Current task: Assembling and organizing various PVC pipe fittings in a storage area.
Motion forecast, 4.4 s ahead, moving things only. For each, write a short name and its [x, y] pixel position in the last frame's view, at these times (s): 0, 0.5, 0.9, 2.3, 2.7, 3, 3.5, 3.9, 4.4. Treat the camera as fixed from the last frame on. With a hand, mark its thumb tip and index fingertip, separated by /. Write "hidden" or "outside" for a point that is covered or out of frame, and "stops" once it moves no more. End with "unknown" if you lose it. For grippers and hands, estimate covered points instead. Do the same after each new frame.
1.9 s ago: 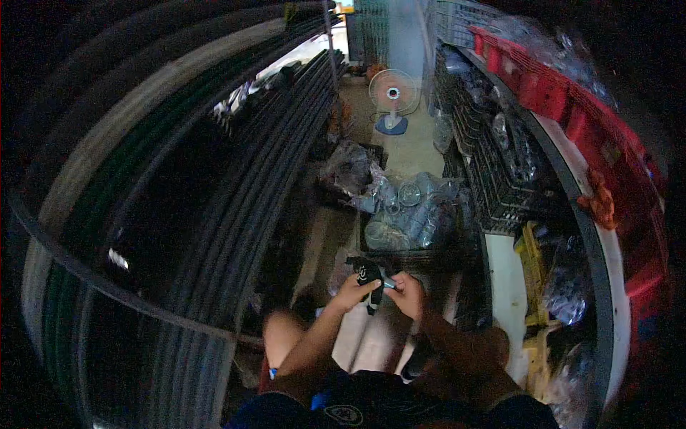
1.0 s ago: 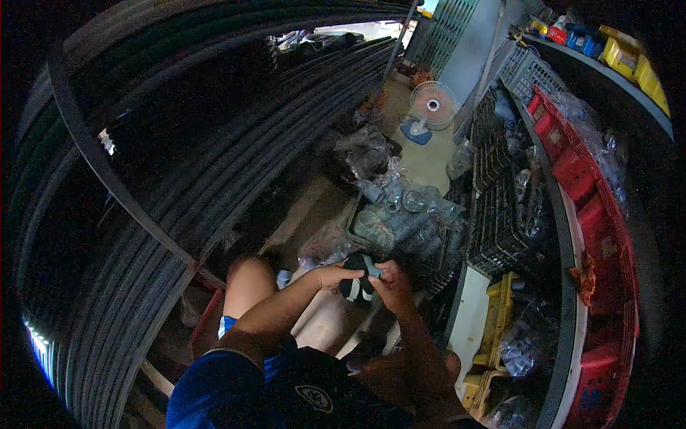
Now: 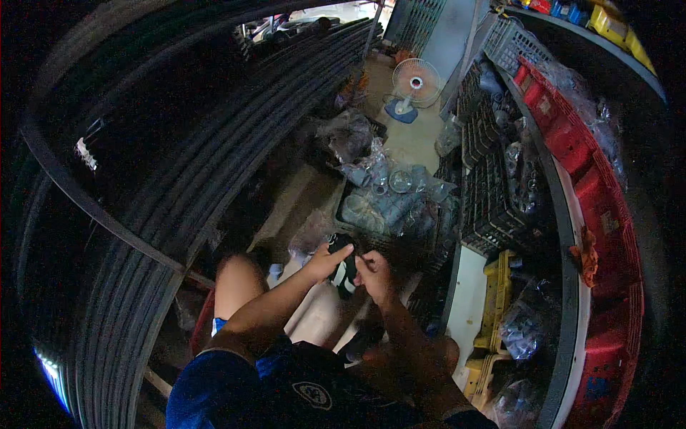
black and white cloth: [343, 266] [347, 265] [324, 261] [295, 246] [280, 249] [286, 238] [313, 228] [364, 286] [349, 266]
small grey PVC fitting: [362, 263] [366, 263] [345, 274] hidden hidden hidden hidden hidden hidden
small grey PVC fitting: [275, 271] [275, 271] [275, 271] [275, 271] hidden hidden hidden [377, 283] [359, 267]
left hand: [349, 246]/[350, 254] [352, 239]/[357, 241] [321, 224]/[319, 227] [273, 236]/[292, 243] [279, 258]/[280, 257] [277, 237]/[284, 235] [311, 222]/[320, 219] [353, 275]/[373, 257] [345, 267]/[358, 252]
right hand: [357, 259]/[359, 263] [362, 266]/[367, 261] [348, 280]/[352, 268] [316, 265]/[331, 269] [283, 216]/[295, 224] [293, 217]/[304, 221] [350, 257]/[359, 251] [372, 291]/[381, 272] [359, 280]/[369, 263]

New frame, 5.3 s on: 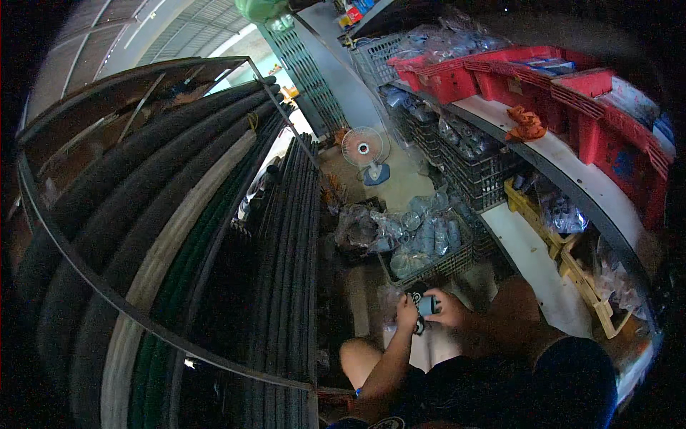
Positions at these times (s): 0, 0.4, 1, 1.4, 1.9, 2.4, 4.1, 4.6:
black and white cloth: [416, 309] [423, 299] [413, 302] [420, 313] [425, 301] [426, 300] [423, 295] [410, 314]
small grey PVC fitting: [428, 306] [432, 298] [431, 291] [426, 299] [436, 304] [434, 303] [437, 289] [417, 306]
left hand: [415, 293]/[417, 295] [419, 291]/[418, 290] [395, 291]/[413, 289] [407, 295]/[417, 297] [417, 289]/[416, 294] [418, 289]/[416, 296] [428, 294]/[421, 284] [410, 302]/[410, 301]
right hand: [430, 314]/[428, 296] [434, 305]/[431, 296] [426, 302]/[427, 287] [426, 308]/[420, 291] [432, 294]/[426, 298] [427, 314]/[426, 291] [432, 289]/[434, 288] [427, 306]/[428, 296]

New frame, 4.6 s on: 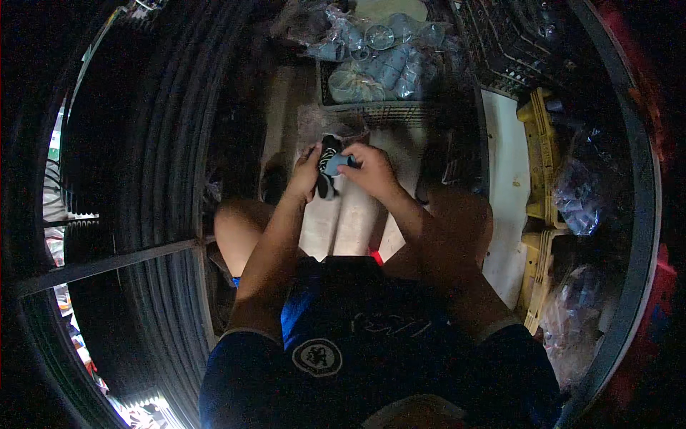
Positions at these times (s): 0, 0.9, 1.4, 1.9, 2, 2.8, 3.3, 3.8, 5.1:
black and white cloth: [327, 164] [321, 161] [340, 152] [336, 145] [332, 150] [332, 143] [336, 142] [273, 114] [279, 112]
small grey PVC fitting: [338, 165] [343, 153] [360, 155] [355, 156] [353, 154] [353, 147] [351, 153] hidden hidden
left hand: [331, 149]/[333, 144] [307, 144]/[325, 140] [352, 151]/[345, 133] [349, 151]/[347, 132] [347, 154]/[345, 135] [345, 136]/[340, 126] [347, 138]/[343, 127] [252, 105]/[251, 100] [269, 106]/[266, 104]
right hand: [351, 167]/[358, 153] [353, 157]/[356, 148] [368, 141]/[366, 142] [359, 149]/[352, 161] [358, 148]/[353, 157] [360, 146]/[363, 141] [361, 153]/[360, 153] [398, 125]/[403, 122] [335, 138]/[339, 140]

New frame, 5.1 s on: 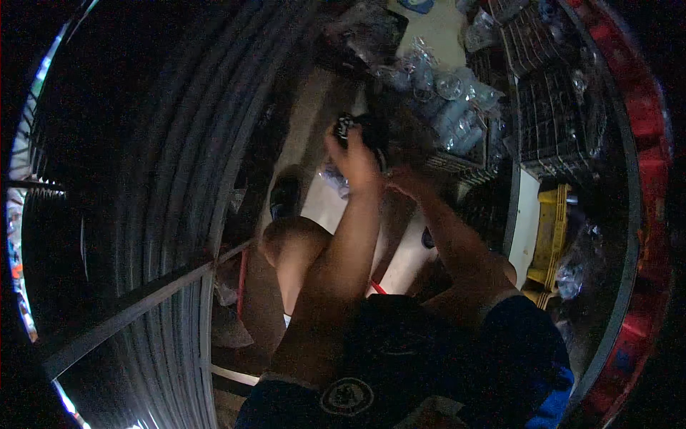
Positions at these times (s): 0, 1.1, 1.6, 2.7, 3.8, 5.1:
black and white cloth: [362, 135] [369, 128] [396, 163] [447, 177] [405, 160] [414, 165]
small clear plastic bag: [337, 178] [348, 118] [358, 125] stops
left hand: [357, 125]/[345, 118] [374, 127]/[359, 117] [403, 157]/[387, 144] [434, 172]/[441, 145] [413, 151]/[418, 156] [415, 152]/[423, 147]
right hand: [384, 171]/[382, 172] [383, 156]/[378, 156] [390, 201]/[385, 199] [457, 176]/[453, 167] [441, 202]/[457, 177] [442, 196]/[456, 172]

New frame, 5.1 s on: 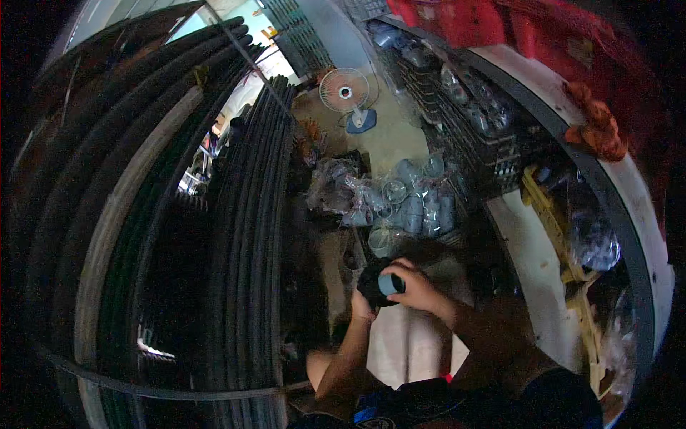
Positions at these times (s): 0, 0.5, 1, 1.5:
black and white cloth: [372, 284] [385, 291] [391, 302] [391, 301]
left hand: [363, 278]/[374, 267] [376, 278]/[386, 272] [379, 281]/[385, 273] [382, 280]/[386, 275]

